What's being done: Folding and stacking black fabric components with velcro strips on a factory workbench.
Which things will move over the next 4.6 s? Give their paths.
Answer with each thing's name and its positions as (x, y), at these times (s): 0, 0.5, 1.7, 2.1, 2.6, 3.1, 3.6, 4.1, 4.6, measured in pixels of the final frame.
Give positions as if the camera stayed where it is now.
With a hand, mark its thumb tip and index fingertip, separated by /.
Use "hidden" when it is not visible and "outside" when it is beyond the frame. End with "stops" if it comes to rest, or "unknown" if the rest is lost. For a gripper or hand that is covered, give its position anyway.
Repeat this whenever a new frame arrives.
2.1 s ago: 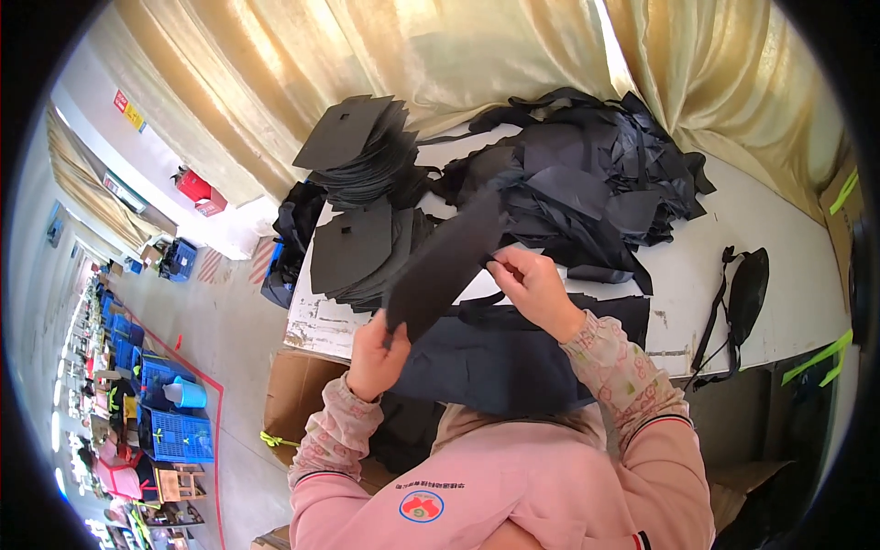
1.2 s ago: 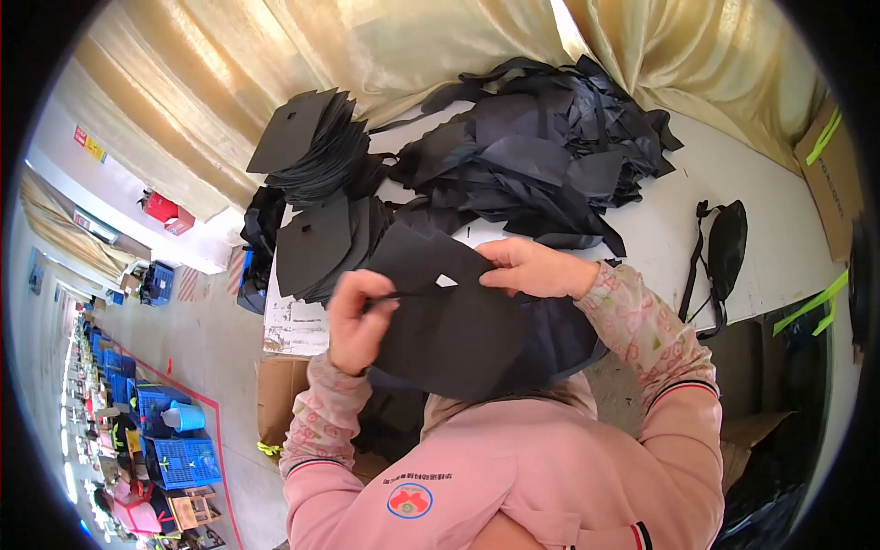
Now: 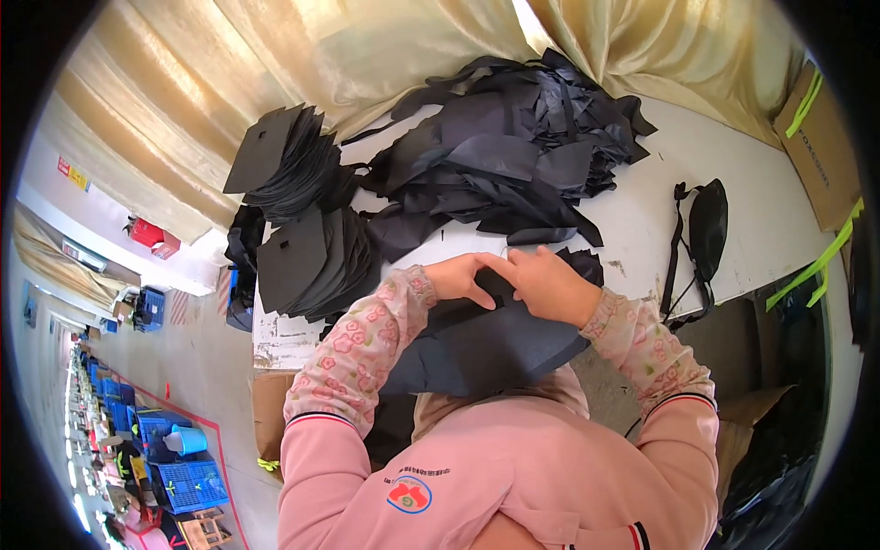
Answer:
long black fabric piece with strap: hidden hidden (429, 163) (401, 212) (447, 337) (449, 340) (447, 341) (412, 353) (417, 348)
left hand: (492, 312)/(516, 281) (493, 308)/(516, 265) (502, 325)/(483, 276) (415, 214)/(395, 181) (315, 328)/(319, 318) (353, 351)/(337, 350) (330, 341)/(329, 336) (369, 284)/(364, 268) (310, 281)/(302, 268)
right hand: (524, 298)/(486, 257) (517, 294)/(482, 268) (471, 182)/(460, 172) (429, 221)/(418, 184) (577, 400)/(569, 373) (544, 295)/(536, 263) (531, 364)/(503, 316) (413, 325)/(402, 319) (426, 314)/(423, 312)

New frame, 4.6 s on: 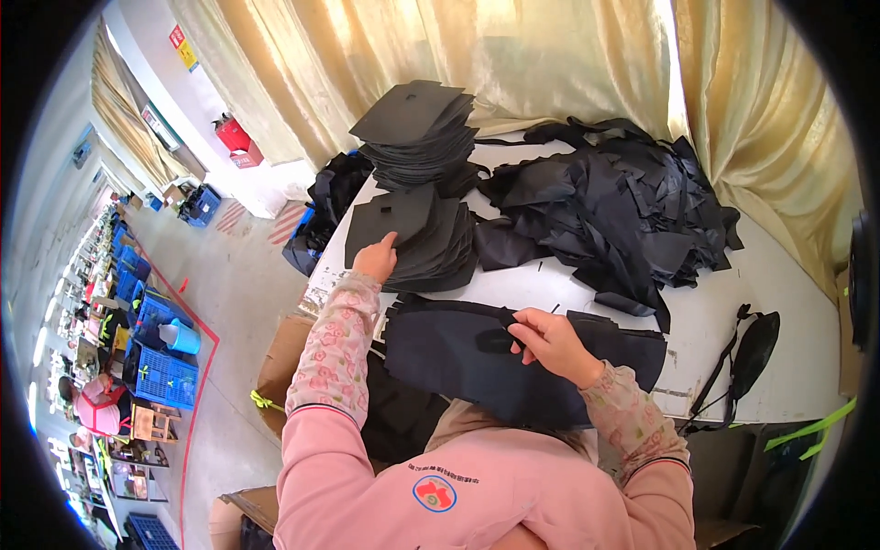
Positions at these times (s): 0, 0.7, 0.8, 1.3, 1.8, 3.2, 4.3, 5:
black stiff panel with slot: (389, 225) (514, 303) (527, 325) (520, 333) (584, 375) (586, 382) (594, 378) (591, 376)
long black fabric piece with strap: (495, 360) (531, 365) (522, 388) (605, 384) (505, 357) (527, 331) stops
left hand: (396, 255)/(393, 238) (445, 327)/(460, 303) (458, 381)/(489, 330) (511, 319)/(524, 309) (326, 294)/(330, 292) (574, 351)/(599, 331) (560, 358)/(591, 331) (572, 357)/(580, 341)
right hand: (515, 333)/(510, 329) (534, 294)/(536, 290) (534, 302)/(535, 293) (548, 330)/(521, 326) (604, 343)/(591, 317) (606, 354)/(595, 322) (632, 354)/(628, 346) (633, 354)/(633, 347)

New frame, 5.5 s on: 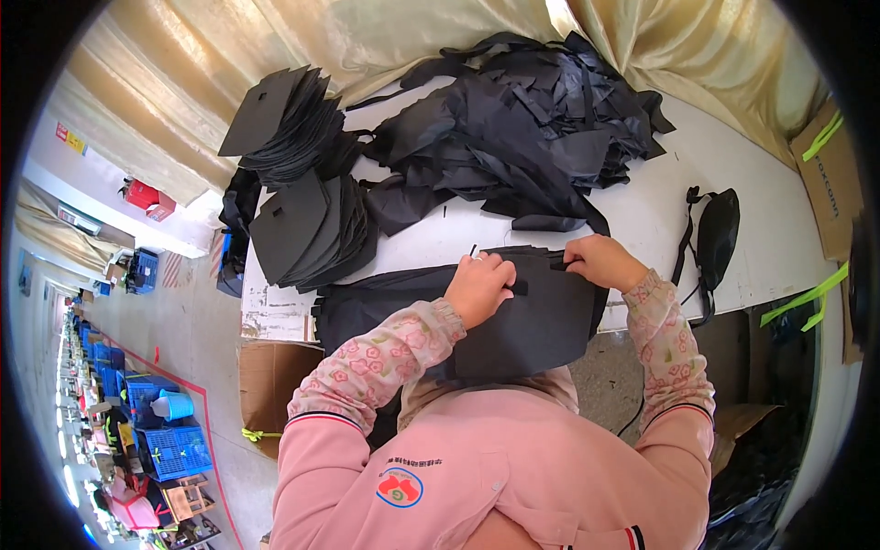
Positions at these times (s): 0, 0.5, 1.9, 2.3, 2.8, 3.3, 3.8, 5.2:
long black fabric piece with strap: hidden hidden (482, 180) (434, 215) (432, 344) (460, 351) (468, 350) (437, 323)
left hand: (506, 302)/(505, 289) (519, 370)/(536, 312) (470, 195)/(456, 180) (374, 208)/(373, 189) (286, 316)/(283, 308) (381, 368)/(379, 344) (386, 367)/(377, 357) (292, 295)/(294, 322)
right hand: (572, 272)/(572, 264) (544, 283)/(536, 250) (523, 190)/(518, 150) (550, 265)/(532, 246) (575, 400)/(534, 387) (576, 316)/(562, 297) (585, 316)/(582, 300) (531, 353)/(501, 305)

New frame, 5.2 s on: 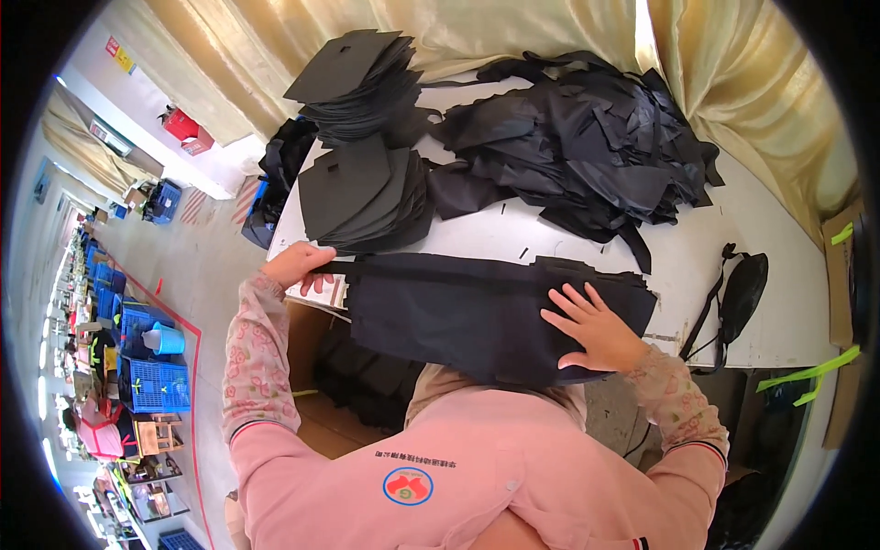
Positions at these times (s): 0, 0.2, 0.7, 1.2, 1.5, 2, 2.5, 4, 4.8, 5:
black stiff panel with slot: (342, 187) (342, 187) (344, 183) (334, 175) (445, 197) (504, 270) (486, 303) (563, 339) (570, 336) (570, 336)
long black fabric piece with strap: (481, 316) (466, 326) (452, 322) (454, 325) (486, 326) (513, 350) (561, 353) (487, 309) stops
left hand: (335, 255)/(329, 284) (408, 252)/(397, 282) (358, 227)/(342, 205) (332, 214)/(330, 195) (370, 252)/(379, 226) (412, 295)/(434, 271) (471, 272)/(484, 259) (545, 318)/(577, 296) (519, 400)/(564, 369) (523, 396)/(564, 370)
right hand: (562, 365)/(545, 312) (508, 301)/(499, 236) (491, 295)/(489, 292) (484, 295)/(486, 290) (511, 232)/(520, 233) (524, 247)/(524, 239) (516, 280)/(493, 259) (583, 317)/(573, 269) (626, 247)/(631, 233) (633, 234)/(634, 223)

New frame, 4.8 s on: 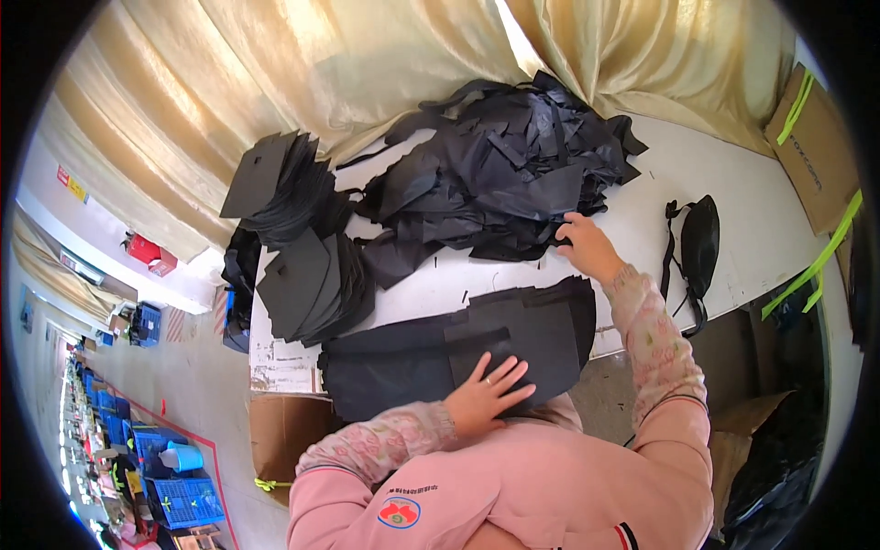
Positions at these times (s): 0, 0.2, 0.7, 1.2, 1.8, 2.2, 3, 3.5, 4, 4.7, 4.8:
long black fabric piece with strap: (529, 197) (535, 197) (465, 212) (427, 245) (453, 267) (429, 274) (433, 394) (447, 367) (445, 367) (428, 390) (420, 382)
left hand: (503, 428)/(533, 388) (507, 424)/(536, 389) (481, 320)/(456, 275) (429, 247)/(400, 250) (424, 305)/(450, 236) (415, 254)/(400, 237) (290, 396)/(284, 385) (352, 376)/(342, 359) (290, 370)/(290, 375) (394, 334)/(387, 327) (348, 296)/(332, 286)
right hand: (559, 254)/(560, 239) (569, 238)/(566, 227) (485, 223)/(474, 214) (450, 293)/(445, 247) (465, 262)/(472, 248) (464, 327)/(478, 314) (573, 390)/(571, 372) (545, 322)/(540, 303) (515, 391)/(492, 350) (395, 358)/(372, 320) (424, 337)/(409, 322)

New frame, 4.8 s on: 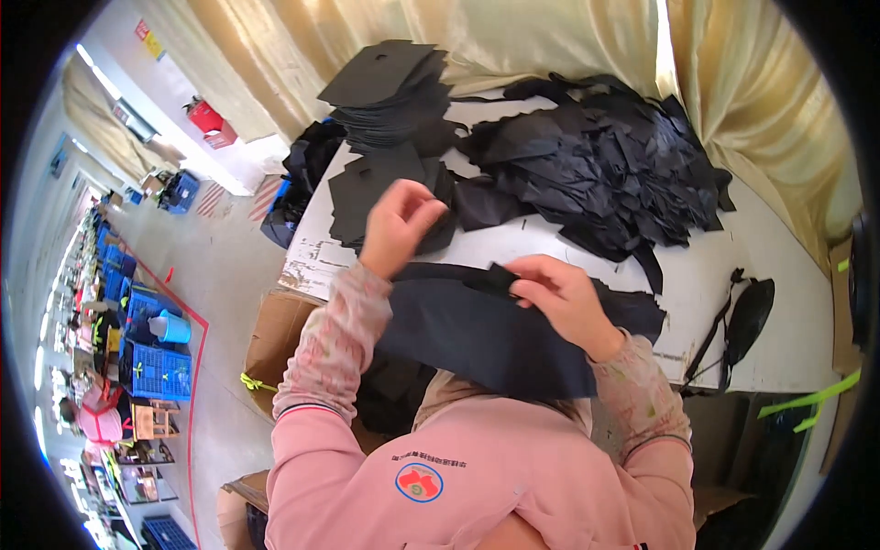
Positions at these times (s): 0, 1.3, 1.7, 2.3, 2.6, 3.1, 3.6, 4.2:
black stiff panel with slot: (366, 191) (381, 158) (470, 248) (508, 313) (499, 303) (574, 343) stops
long black fabric piece with strap: (488, 334) (496, 323) (495, 332) (579, 364) (580, 359) (464, 328) (483, 357) (483, 357)
left hand: (442, 220)/(427, 204) (346, 201)/(344, 179) (401, 307)/(414, 286) (508, 277)/(508, 257) (462, 259)/(464, 248) (312, 265)/(311, 265) (584, 320)/(586, 292) (573, 319)/(597, 300)
right hand: (515, 291)/(504, 270) (509, 323)/(514, 316) (517, 262)/(522, 260) (552, 259)/(522, 259) (548, 309)/(525, 276) (605, 331)/(594, 294) (607, 333)/(600, 289) (604, 320)/(601, 280)

